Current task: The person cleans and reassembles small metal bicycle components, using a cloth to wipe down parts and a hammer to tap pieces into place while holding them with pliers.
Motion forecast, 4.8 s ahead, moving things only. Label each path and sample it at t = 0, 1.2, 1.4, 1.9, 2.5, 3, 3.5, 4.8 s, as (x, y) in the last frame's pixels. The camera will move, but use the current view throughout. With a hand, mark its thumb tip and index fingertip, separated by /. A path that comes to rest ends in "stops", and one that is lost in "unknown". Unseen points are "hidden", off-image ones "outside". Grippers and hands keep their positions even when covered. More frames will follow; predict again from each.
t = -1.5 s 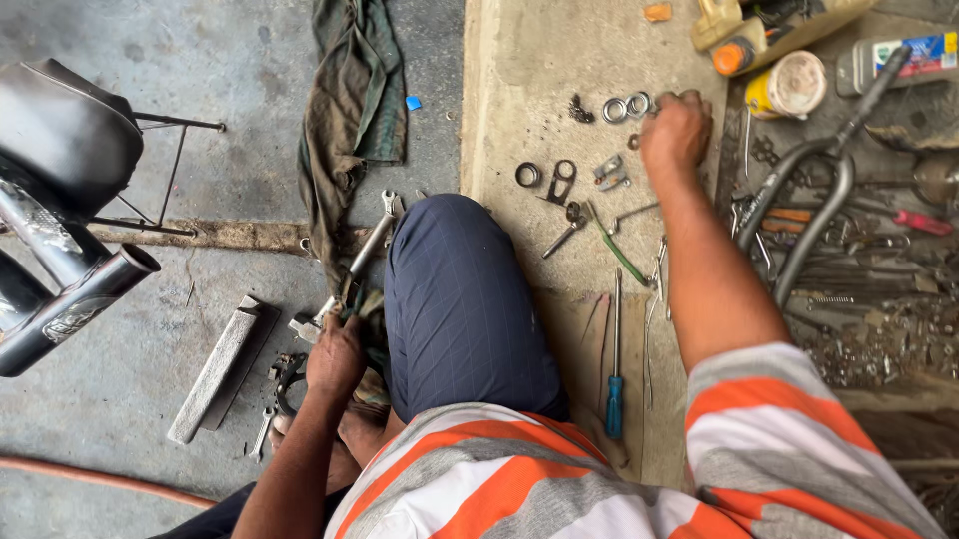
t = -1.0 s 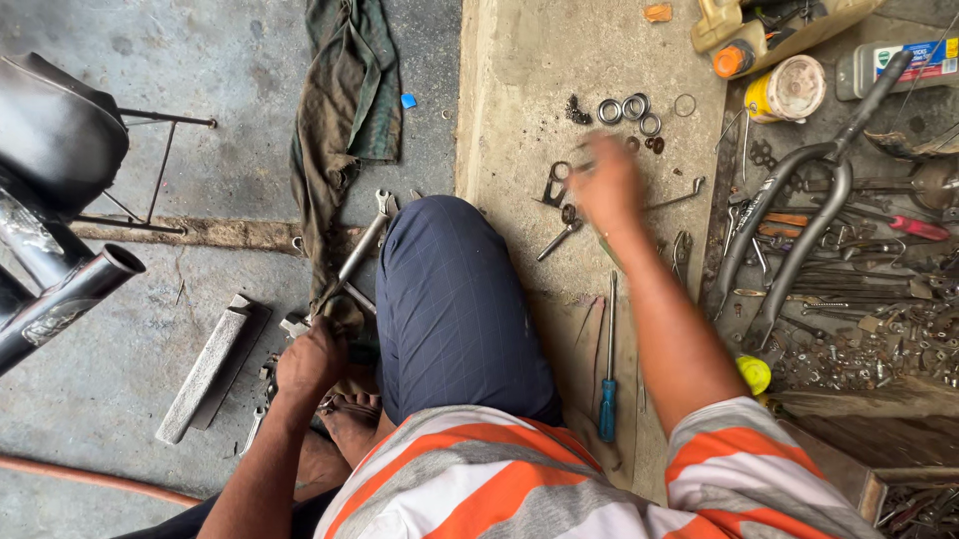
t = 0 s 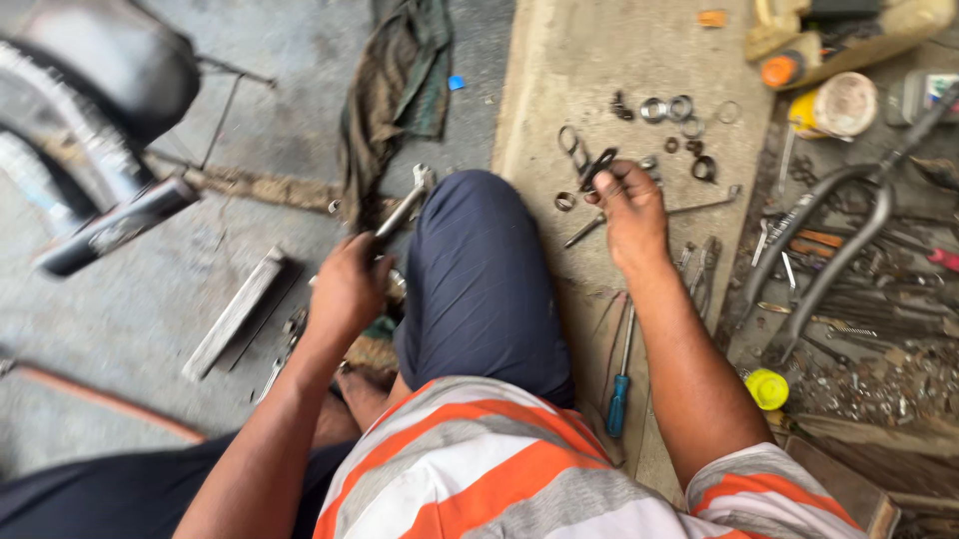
dark metal bracket with ring hole: (586, 160) (362, 251) (325, 245) (286, 296) (311, 277) (332, 260) (251, 303) (283, 313)
small tan and green rag: (375, 341) (375, 341) (375, 341) (393, 333) (312, 293) (328, 199) (401, 321) (407, 331)
steel hammer: (390, 228) (390, 228) (390, 228) (390, 228) (390, 228) (390, 228) (390, 228) (254, 312)
left hand: (390, 258)/(379, 243) (375, 265)/(359, 247) (339, 260)/(328, 248) (291, 312)/(273, 294) (336, 286)/(341, 267) (318, 277)/(324, 268) (244, 313)/(233, 312) (262, 339)/(269, 334)
right hand: (598, 181)/(598, 178) (587, 204)/(594, 180) (600, 176)/(605, 143) (400, 315)/(397, 307) (357, 270)/(344, 251) (367, 182)/(375, 164) (412, 305)/(395, 259) (301, 305)/(303, 284)

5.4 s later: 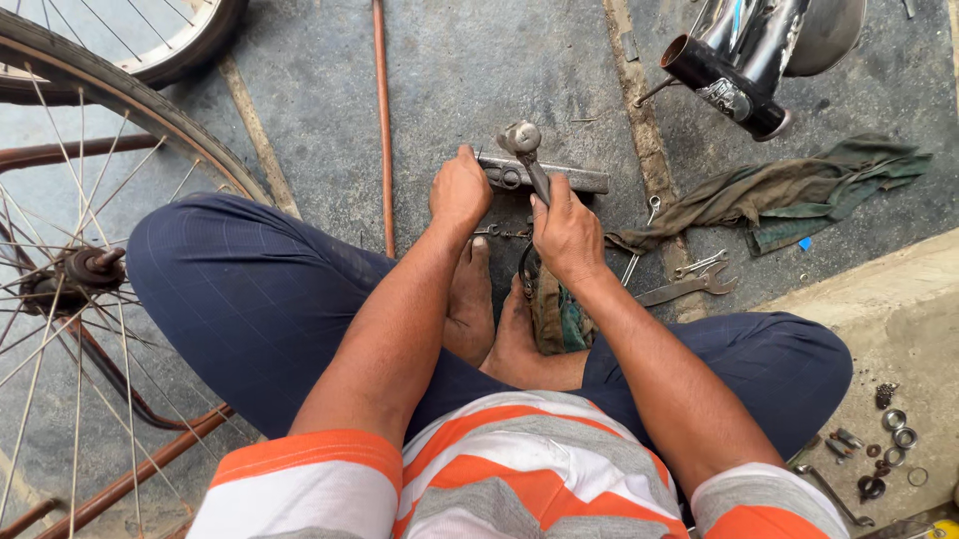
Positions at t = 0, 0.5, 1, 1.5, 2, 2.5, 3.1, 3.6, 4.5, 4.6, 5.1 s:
dark metal bracket with ring hole: (502, 175) (495, 156) (496, 156) (491, 148) (480, 127) (510, 119) (507, 165) (514, 167) (500, 173) (502, 169) (503, 181)
steel hammer: (535, 171) (541, 168) (538, 175) (565, 174) (595, 183) (570, 145) (564, 150) (563, 143) (537, 188) (539, 175) (560, 173)
steel rail anvil block: (542, 177) (542, 177) (542, 177) (542, 177) (532, 177) (493, 129) (461, 118) stops
left hand: (470, 167)/(467, 161) (472, 159)/(466, 145) (473, 160)/(469, 151) (475, 162)/(459, 146) (483, 139)/(478, 122) (514, 120)/(512, 102) (506, 196)/(494, 173) (511, 197)/(492, 178) (508, 196)/(497, 193) (510, 196)/(497, 193) (511, 201)/(503, 201)
right hand: (539, 199)/(552, 186) (542, 198)/(555, 184) (540, 207)/(554, 193) (557, 207)/(572, 204) (571, 207)/(597, 195) (535, 166)/(555, 166) (533, 171)/(542, 168) (540, 172)/(554, 170) (544, 209)/(559, 200) (545, 200)/(562, 195) (546, 200)/(567, 202)

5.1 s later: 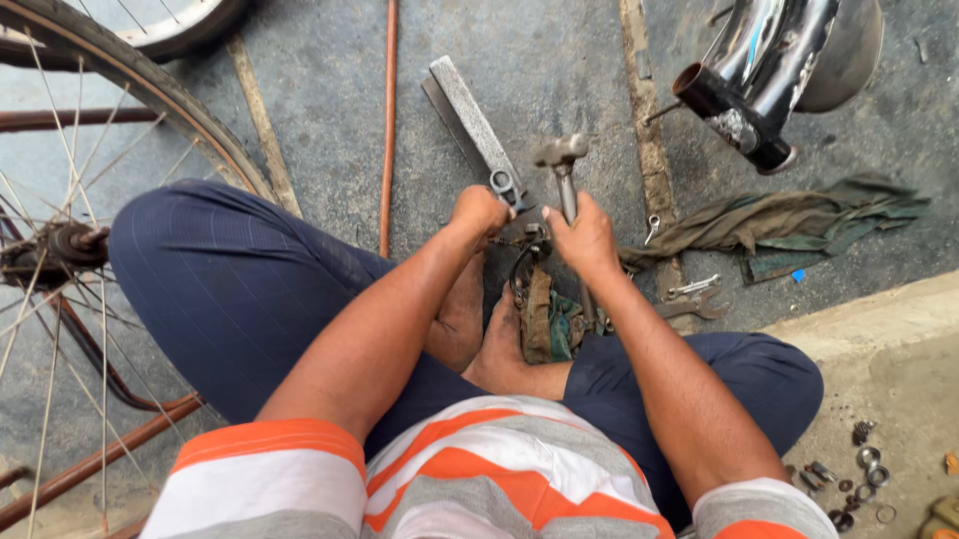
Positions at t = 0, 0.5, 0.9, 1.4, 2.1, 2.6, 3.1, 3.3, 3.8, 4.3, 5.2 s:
dark metal bracket with ring hole: (506, 190) (533, 215) (508, 195) (511, 191) (511, 181) (509, 179) (508, 183) (517, 174) (558, 213) hidden hidden
small tan and green rag: (550, 322) (550, 322) (550, 322) (550, 322) (550, 322) (550, 322) (550, 322) (550, 322) (559, 297) (592, 280) (608, 306)
steel hammer: (566, 189) (586, 186) (561, 194) (574, 179) (533, 179) (529, 175) (618, 197) (618, 192) (660, 213) stops
left hand: (513, 211)/(505, 210) (523, 203)/(522, 190) (496, 195)/(488, 171) (507, 197)/(499, 198) (511, 187)/(503, 185) (510, 190)/(504, 190) (510, 194)/(499, 177) (524, 187)/(516, 177) (535, 226)/(538, 214) (589, 317)/(599, 303) (602, 304)/(597, 318)
right hand: (549, 214)/(568, 218) (557, 206)/(571, 198) (532, 213)/(545, 205) (551, 199)/(561, 195) (529, 201)/(544, 185) (531, 196)/(547, 174) (603, 208)/(612, 203) (611, 211)/(629, 185) (585, 296)/(585, 273) (601, 307)/(615, 275) (628, 335)/(636, 301)

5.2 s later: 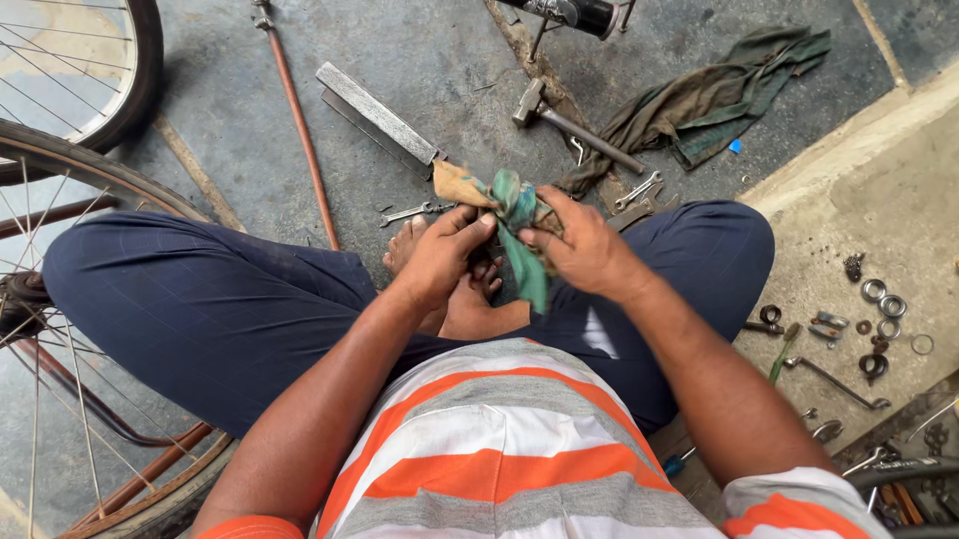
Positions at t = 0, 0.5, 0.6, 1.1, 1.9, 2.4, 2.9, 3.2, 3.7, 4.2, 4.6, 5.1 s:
dark metal bracket with ring hole: hidden hidden hidden hidden (441, 157) (425, 161) (398, 162) (393, 158) (392, 161) (393, 156) (421, 171) (381, 153)
small tan and green rag: (505, 217) (507, 210) (521, 207) (491, 167) (538, 186) (499, 219) stops
steel hammer: (571, 127) (571, 127) (571, 127) (571, 127) (571, 127) (571, 127) (552, 127) (512, 117) (414, 158) (415, 150) (424, 115) (436, 130)
left hand: (491, 215)/(497, 231) (501, 226)/(516, 234) (501, 227)/(520, 228) (471, 194)/(519, 223) (445, 186)/(435, 177) (435, 190)/(425, 179) (402, 185)/(400, 181) (402, 185)/(397, 182) (398, 181)/(395, 180) (397, 185)/(397, 173) (395, 186)/(405, 180) (381, 165)/(379, 159)
right hand: (529, 236)/(531, 203) (521, 233)/(528, 211) (527, 204)/(543, 191) (498, 246)/(511, 207) (524, 205)/(532, 171) (440, 163)/(438, 167) (563, 151)/(571, 117) (532, 143)/(541, 133) (427, 174)/(441, 160) (431, 168)/(444, 153) (422, 142)/(445, 129) (420, 151)/(431, 144)

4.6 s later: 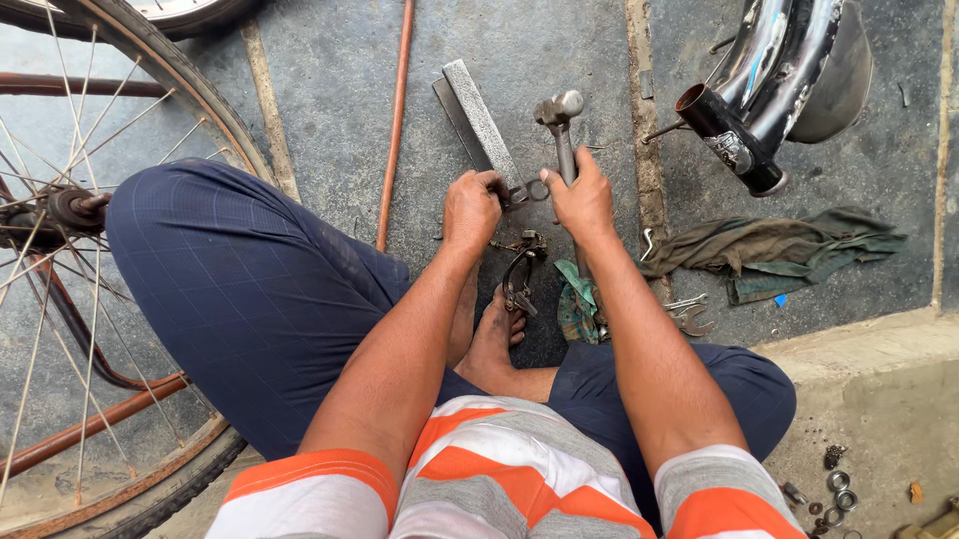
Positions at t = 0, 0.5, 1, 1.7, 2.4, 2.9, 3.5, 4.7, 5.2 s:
dark metal bracket with ring hole: (524, 193) (498, 158) (501, 161) (503, 153) (555, 194) hidden hidden hidden hidden
small tan and green rag: (584, 299) (584, 299) (584, 299) (584, 299) (618, 267) (678, 400) (746, 398) (693, 343) (693, 318)
steel hammer: (565, 150) (567, 170) (553, 172) (590, 173) (644, 172) stops
left hand: (492, 194)/(504, 193) (493, 170)/(491, 161) (472, 140)/(478, 138) (478, 146)/(475, 128) (542, 177)/(543, 183) (580, 265)/(596, 280) (593, 273)/(605, 301) (618, 346)/(612, 334) (597, 319)/(612, 318)
right hand: (542, 169)/(570, 168) (535, 176)/(549, 175) (546, 195)/(562, 181) (583, 192)/(594, 184) (618, 264)/(624, 245) (628, 319)/(628, 286) (651, 338)/(670, 311) (656, 310)/(681, 287) (626, 334)/(647, 292)

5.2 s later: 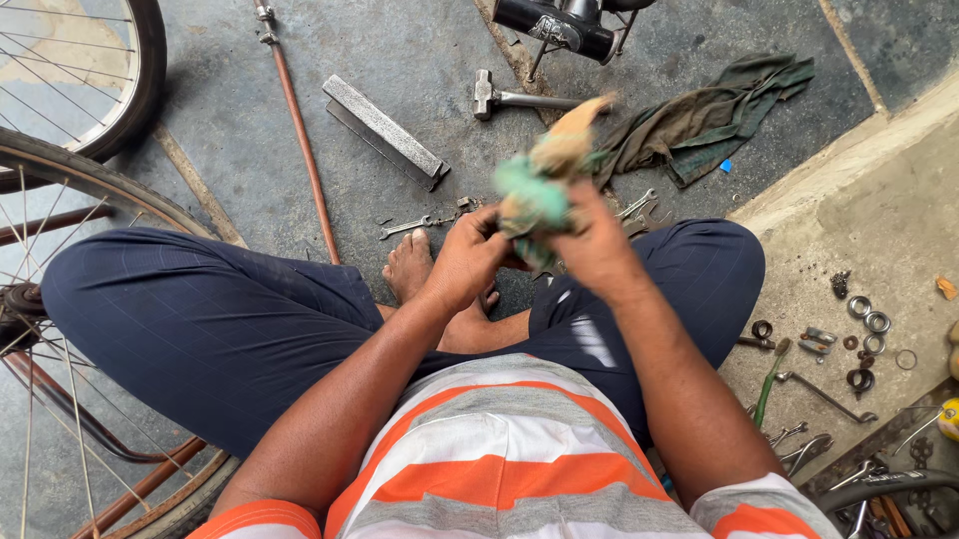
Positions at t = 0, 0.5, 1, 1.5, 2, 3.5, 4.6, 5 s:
dark metal bracket with ring hole: hidden hidden hidden (524, 235) (526, 199) (636, 235) (838, 414) (855, 380)
small tan and green rag: (545, 183) (570, 185) (536, 263) (597, 181) (551, 264) (535, 223) (452, 273) (462, 282)
black metal ring nut: (860, 380) (860, 380) (860, 380) (860, 380) (860, 380) (860, 380) (860, 380) (912, 415)
left hand: (511, 237)/(523, 230) (544, 249)/(550, 245) (510, 267)/(492, 271) (522, 240)/(519, 237) (511, 224)/(499, 226) (607, 252)/(607, 255) (475, 266)/(458, 252) (481, 287)/(475, 269)
right hand: (546, 239)/(549, 195) (587, 191)/(605, 167) (563, 262)/(534, 234) (579, 210)/(576, 190) (575, 214)/(572, 203) (645, 271)/(645, 253) (844, 430)/(861, 431) (807, 398)/(831, 405)

